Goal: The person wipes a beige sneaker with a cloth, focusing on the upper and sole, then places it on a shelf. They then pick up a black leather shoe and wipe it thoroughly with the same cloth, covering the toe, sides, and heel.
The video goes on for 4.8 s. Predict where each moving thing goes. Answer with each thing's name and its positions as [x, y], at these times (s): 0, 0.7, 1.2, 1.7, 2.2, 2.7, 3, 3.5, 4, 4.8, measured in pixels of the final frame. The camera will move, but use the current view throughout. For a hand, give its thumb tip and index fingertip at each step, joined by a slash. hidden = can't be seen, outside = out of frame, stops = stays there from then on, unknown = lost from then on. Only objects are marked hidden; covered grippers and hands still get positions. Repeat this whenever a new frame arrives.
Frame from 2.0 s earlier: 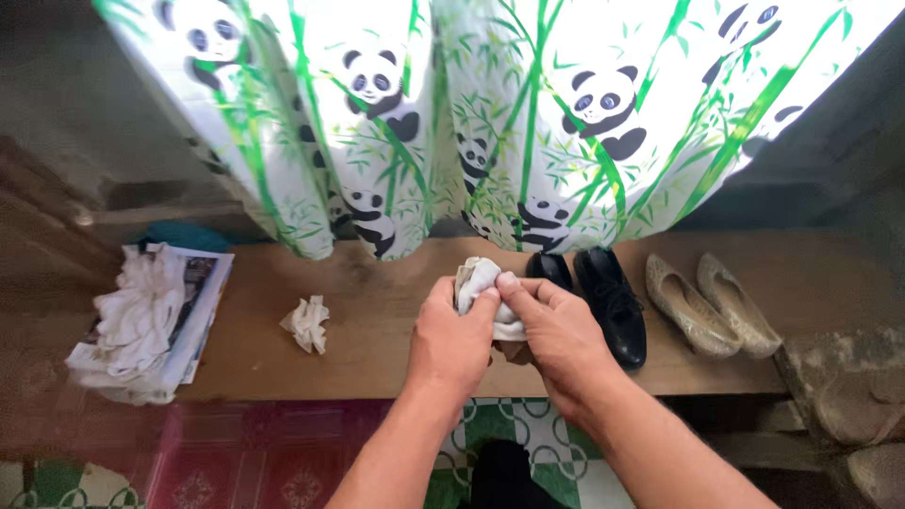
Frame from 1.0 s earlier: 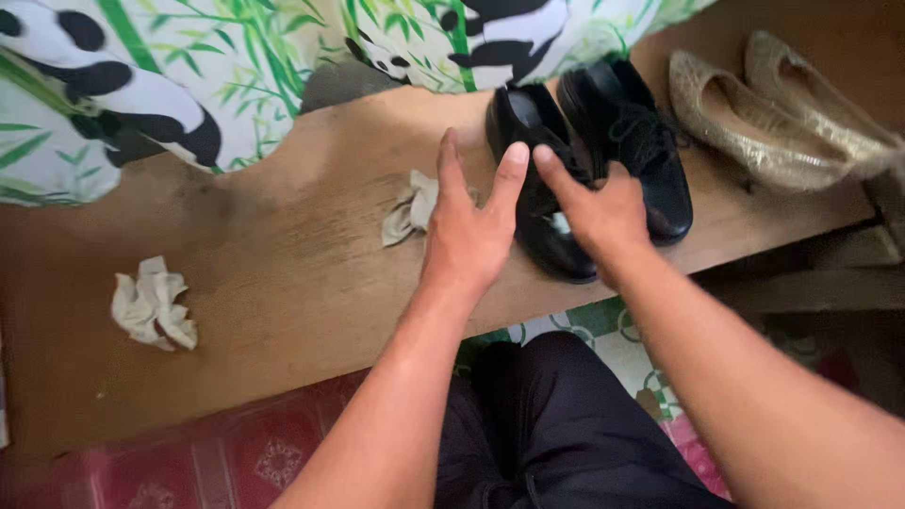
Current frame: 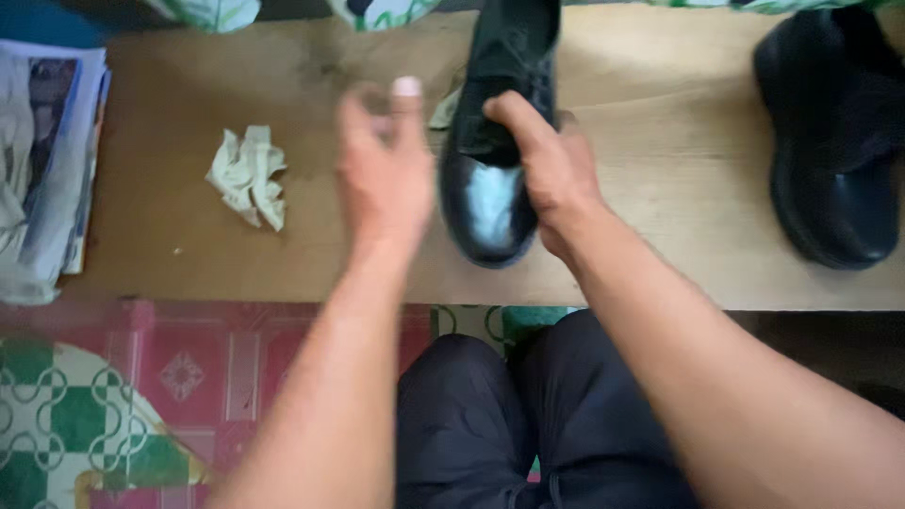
crumpled cream cloth: [249, 177] [249, 177] [363, 158] [543, 231] hidden hidden hidden hidden hidden hidden
black leather lace-up shoe: [498, 127] [397, 156] [423, 195] [616, 239] hidden hidden hidden hidden hidden hidden
left hand: [409, 93]/[370, 94] [244, 176]/[147, 131] [339, 158]/[348, 152] [564, 385]/[535, 232] unknown
right hand: [494, 104]/[503, 117] [376, 137]/[399, 130] [400, 173]/[402, 178] [610, 186]/[544, 201] unknown

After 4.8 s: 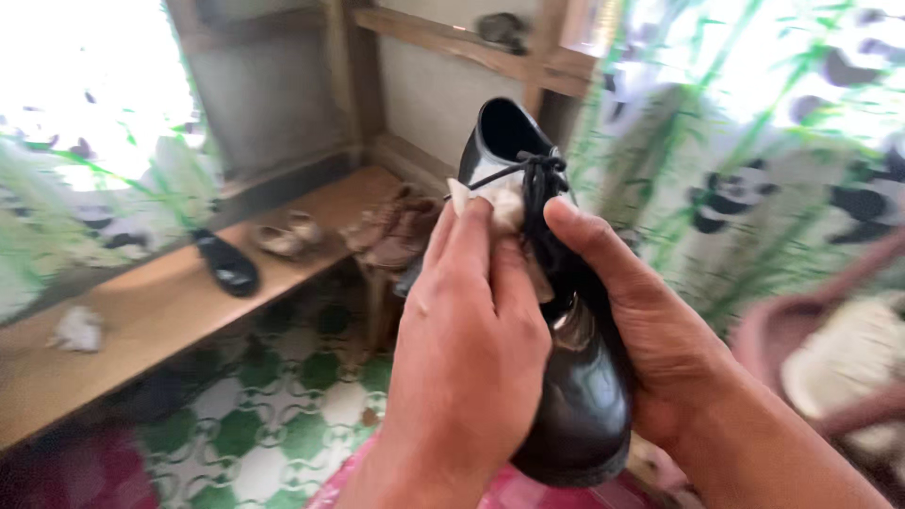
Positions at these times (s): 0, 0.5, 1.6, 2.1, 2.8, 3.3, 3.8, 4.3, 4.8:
crumpled cream cloth: [498, 212] [821, 185] outside hidden hidden hidden hidden hidden hidden
black leather lace-up shoe: [563, 297] [885, 367] outside hidden hidden hidden hidden hidden hidden
left hand: [508, 242]/[488, 200] [851, 196]/[794, 154] outside unknown
right hand: [563, 211]/[505, 236] outside/[818, 291] outside unknown

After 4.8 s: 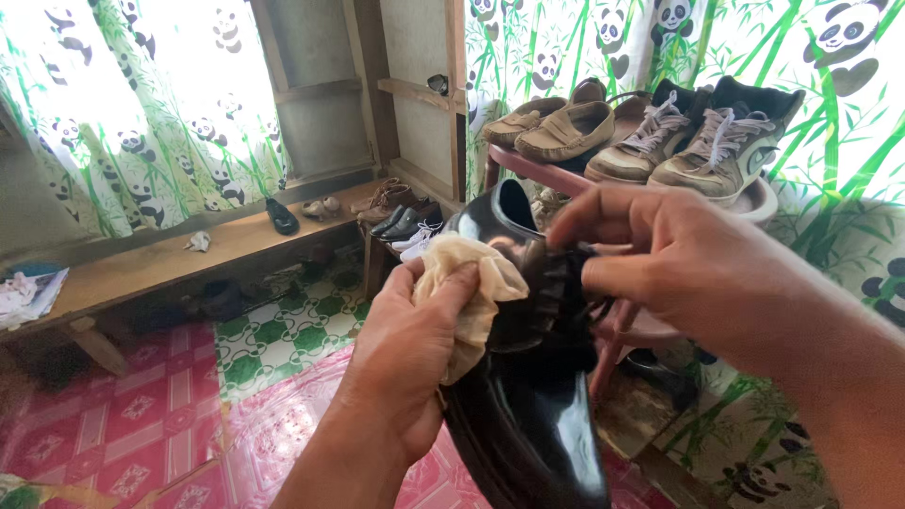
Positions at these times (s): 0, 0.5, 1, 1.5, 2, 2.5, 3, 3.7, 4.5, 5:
crumpled cream cloth: [474, 286] [479, 292] [501, 288] [502, 291] [499, 299] [528, 259] [547, 234] [612, 266] [639, 251] [625, 275]
black leather lace-up shoe: [526, 353] [535, 381] [535, 381] [534, 383] [545, 387] [594, 397] [588, 377] [619, 404] [628, 379] [606, 376]
left hand: [468, 259]/[463, 254] [494, 275]/[485, 272] [506, 266]/[504, 269] [510, 271]/[510, 275] [502, 286]/[496, 280] [575, 270]/[556, 243] [557, 241]/[557, 218] [616, 228]/[608, 221] [635, 272]/[624, 231] [604, 292]/[605, 256]
right hand: [574, 276]/[565, 246] [517, 291]/[544, 307] [556, 271]/[537, 292] [556, 273]/[556, 341] [550, 262]/[553, 348] [603, 224]/[569, 285] [640, 217]/[589, 271] [661, 179]/[603, 241] [683, 152]/[615, 210] [667, 151]/[606, 221]

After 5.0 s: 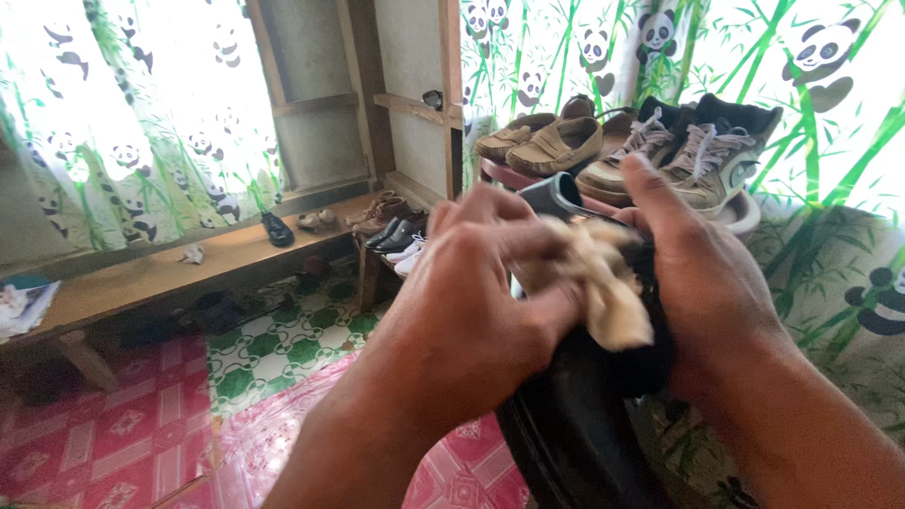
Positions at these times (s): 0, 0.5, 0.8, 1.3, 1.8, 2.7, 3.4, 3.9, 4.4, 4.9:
crumpled cream cloth: [597, 276] [613, 276] [522, 210] [606, 286] [580, 256] [491, 252] [509, 264] [550, 261] [576, 270] [576, 393]
black leather lace-up shoe: [583, 375] [607, 386] [585, 347] [584, 384] [568, 371] [528, 360] [529, 381] [568, 400] [604, 422] [639, 450]
left hand: [577, 292]/[578, 258] [610, 314]/[630, 294] [520, 210]/[522, 181] [581, 306]/[606, 272] [569, 267]/[573, 259] [506, 278]/[474, 233] [531, 294]/[509, 237] [572, 298]/[508, 226] [567, 285]/[548, 282] [582, 410]/[565, 395]
right hand: [635, 160]/[582, 227] [635, 181]/[601, 242] [609, 187]/[584, 233] [625, 180]/[591, 234] [608, 194]/[571, 227] [647, 106]/[585, 178] [612, 127]/[529, 273] [654, 142]/[548, 266] [667, 171]/[536, 282] [650, 200]/[529, 315]

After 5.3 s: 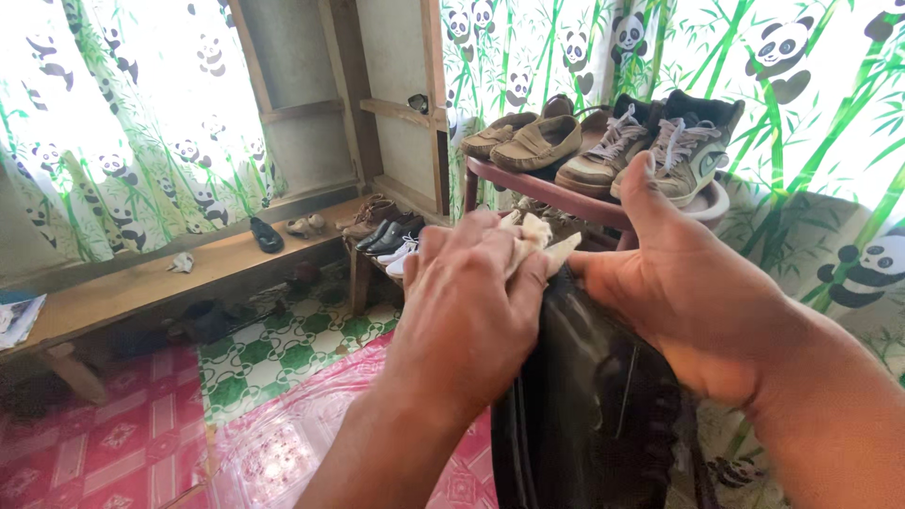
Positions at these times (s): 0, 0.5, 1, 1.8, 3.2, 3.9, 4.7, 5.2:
crumpled cream cloth: [533, 243] [559, 316] [536, 335] [557, 199] [562, 198] [581, 201] [559, 202] [568, 300]
black leather lace-up shoe: [583, 396] [590, 413] [594, 433] [578, 330] [565, 341] [571, 355] [573, 336] [588, 358]
left hand: [545, 249]/[528, 244] [542, 329]/[558, 302] [506, 322]/[505, 293] [549, 218]/[544, 186] [547, 234]/[553, 189] [563, 227]/[583, 193] [531, 218]/[547, 179] [555, 330]/[561, 270]
right hand: [618, 157]/[495, 278] [615, 198]/[508, 311] [546, 372]/[509, 328] [588, 170]/[555, 213] [644, 122]/[568, 194] [687, 86]/[566, 197] [569, 192]/[534, 201] [587, 192]/[549, 199]

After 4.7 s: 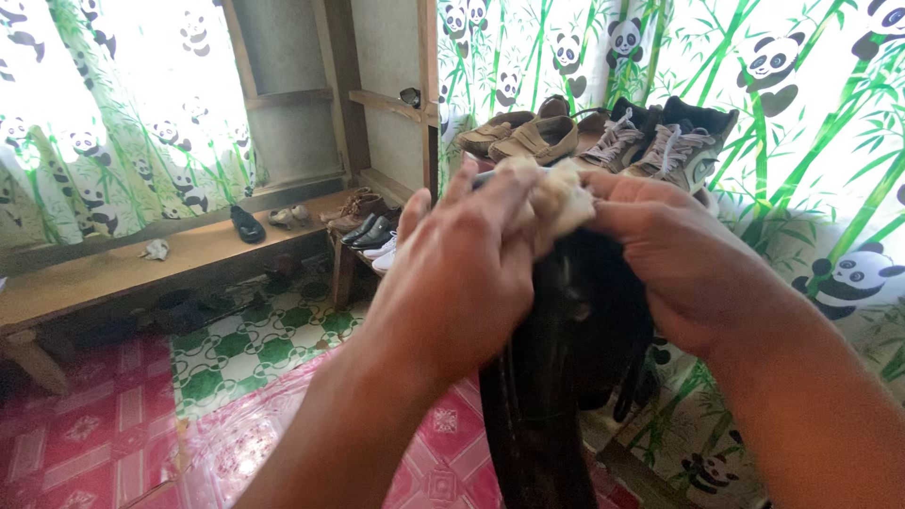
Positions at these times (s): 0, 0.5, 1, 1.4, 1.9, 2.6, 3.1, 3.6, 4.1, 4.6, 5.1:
crumpled cream cloth: [554, 202] [563, 304] [561, 191] [547, 187] [520, 177] [487, 153] [534, 185] [573, 237] [509, 152] [521, 182] [534, 194]
black leather lace-up shoe: [566, 339] [579, 361] [551, 350] [530, 352] [507, 357] [511, 339] [548, 334] [584, 326] [545, 310] [527, 309] [539, 353]
left hand: [526, 218]/[543, 178] [550, 334]/[556, 273] [531, 186]/[546, 160] [535, 200]/[538, 178] [511, 218]/[516, 161] [491, 156]/[479, 122] [531, 206]/[523, 160] [571, 249]/[562, 207] [514, 150]/[500, 145] [518, 204]/[510, 163] [541, 210]/[526, 195]
right hand: [566, 193]/[529, 201] [582, 193]/[543, 199] [676, 128]/[541, 214] [691, 100]/[531, 195] [663, 98]/[493, 182] [654, 104]/[526, 187] [692, 80]/[519, 182] [718, 80]/[581, 165] [730, 90]/[564, 168] [590, 141]/[548, 178] [555, 178]/[536, 192]

